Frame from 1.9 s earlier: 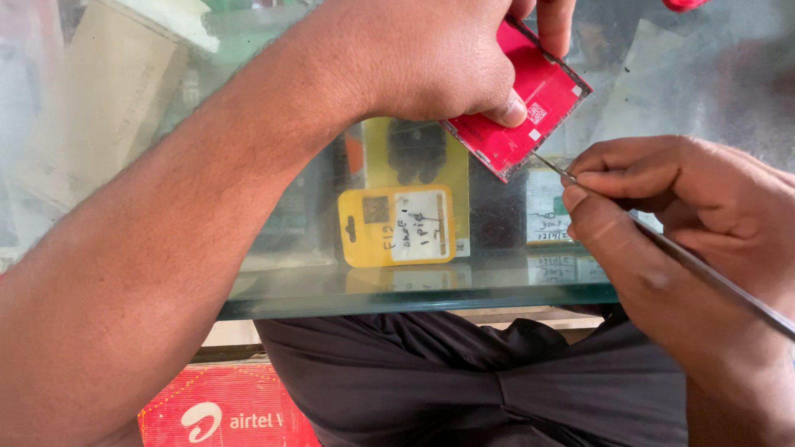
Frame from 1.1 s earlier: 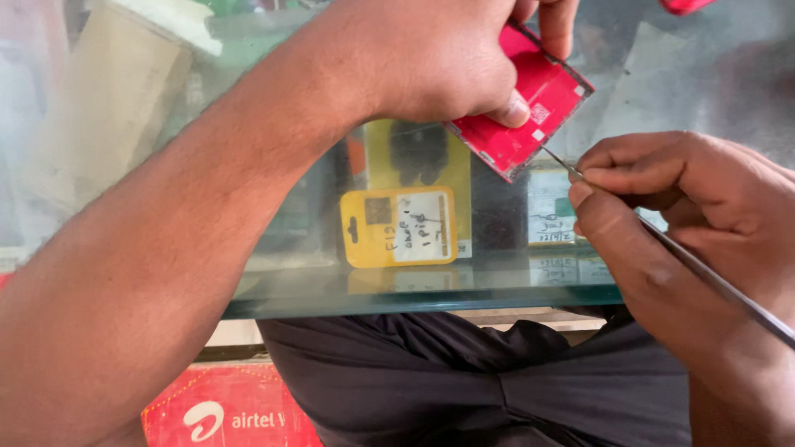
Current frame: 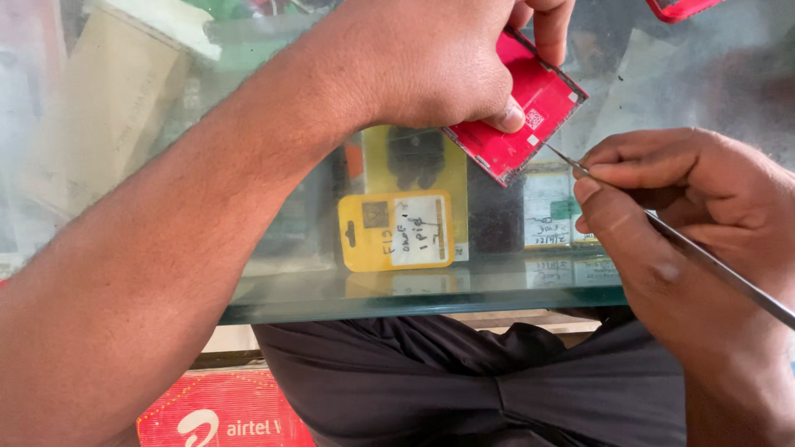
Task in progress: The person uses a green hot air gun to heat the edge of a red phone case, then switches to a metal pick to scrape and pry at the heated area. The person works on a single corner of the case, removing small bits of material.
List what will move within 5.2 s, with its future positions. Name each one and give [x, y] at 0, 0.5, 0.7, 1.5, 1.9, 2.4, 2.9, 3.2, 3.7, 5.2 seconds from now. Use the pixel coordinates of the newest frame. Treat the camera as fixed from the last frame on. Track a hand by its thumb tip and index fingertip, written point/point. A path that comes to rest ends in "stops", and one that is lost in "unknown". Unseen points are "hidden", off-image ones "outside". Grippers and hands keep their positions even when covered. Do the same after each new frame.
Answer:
thin metal pick: [676, 237] [647, 276] [676, 241] [676, 241] [670, 243] [675, 242] [663, 252] [678, 237] [669, 247] [662, 260]
right hand: [588, 188]/[603, 179] [561, 207]/[573, 207] [582, 181]/[596, 177] [584, 191]/[598, 184] [570, 185]/[586, 182] [582, 188]/[598, 182] [574, 195]/[589, 191] [584, 190]/[597, 184] [583, 193]/[599, 186] [574, 200]/[589, 194]

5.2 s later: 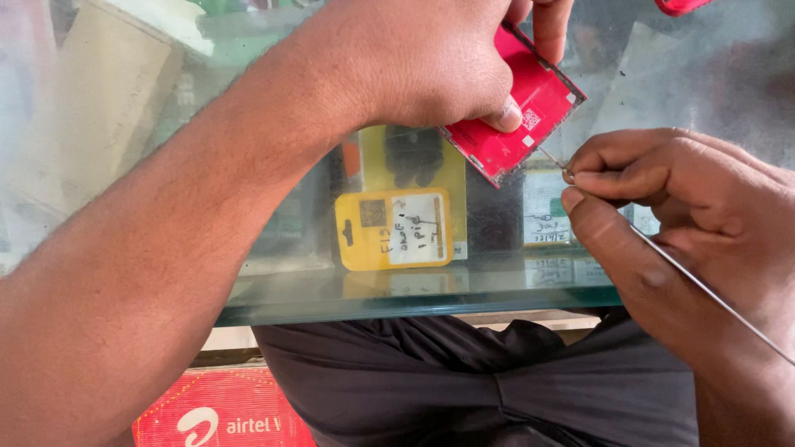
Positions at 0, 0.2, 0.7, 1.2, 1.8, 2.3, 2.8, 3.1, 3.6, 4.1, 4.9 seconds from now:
thin metal pick: [665, 255] [654, 264] [670, 243] [659, 257] [673, 239] [679, 235] [683, 221] [694, 208] [674, 251] [647, 287] [652, 284]
left hand: [521, 129]/[538, 54] [518, 132]/[540, 56] [524, 131]/[543, 55] [520, 130]/[542, 57] [518, 132]/[539, 57] [521, 134]/[539, 58] [513, 135]/[534, 60] [522, 134]/[543, 57] [525, 126]/[546, 49] [526, 118]/[554, 46] [524, 121]/[553, 51]
right hand: [574, 194]/[590, 189] [565, 206]/[580, 208] [585, 196]/[598, 191] [571, 196]/[583, 191] [587, 188]/[597, 180] [593, 183]/[609, 171] [596, 173]/[612, 163] [606, 168]/[623, 163] [569, 198]/[583, 189] [576, 206]/[589, 198] [547, 229]/[554, 219]

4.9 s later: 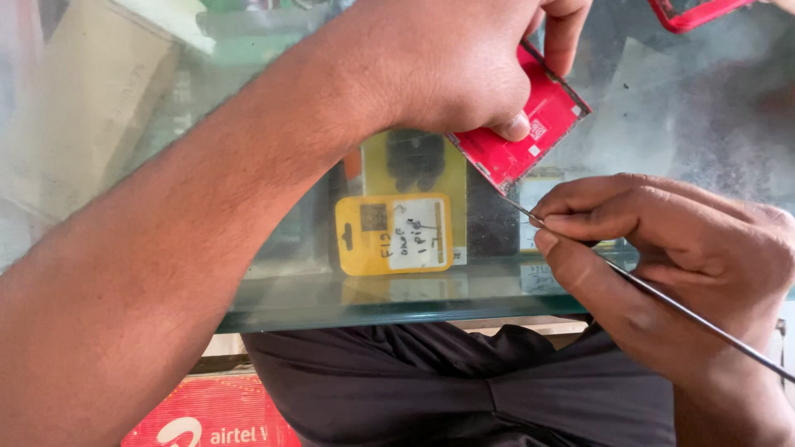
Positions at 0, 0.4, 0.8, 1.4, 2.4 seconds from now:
thin metal pick: [647, 288] [649, 268] [646, 270] [643, 281] [636, 293]
left hand: [521, 128]/[551, 62] [516, 124]/[545, 58] [513, 120]/[549, 60] stops
right hand: [546, 234]/[553, 224] [566, 232]/[576, 223] [567, 236]/[579, 226] [568, 214]/[583, 212] [558, 226]/[582, 226]

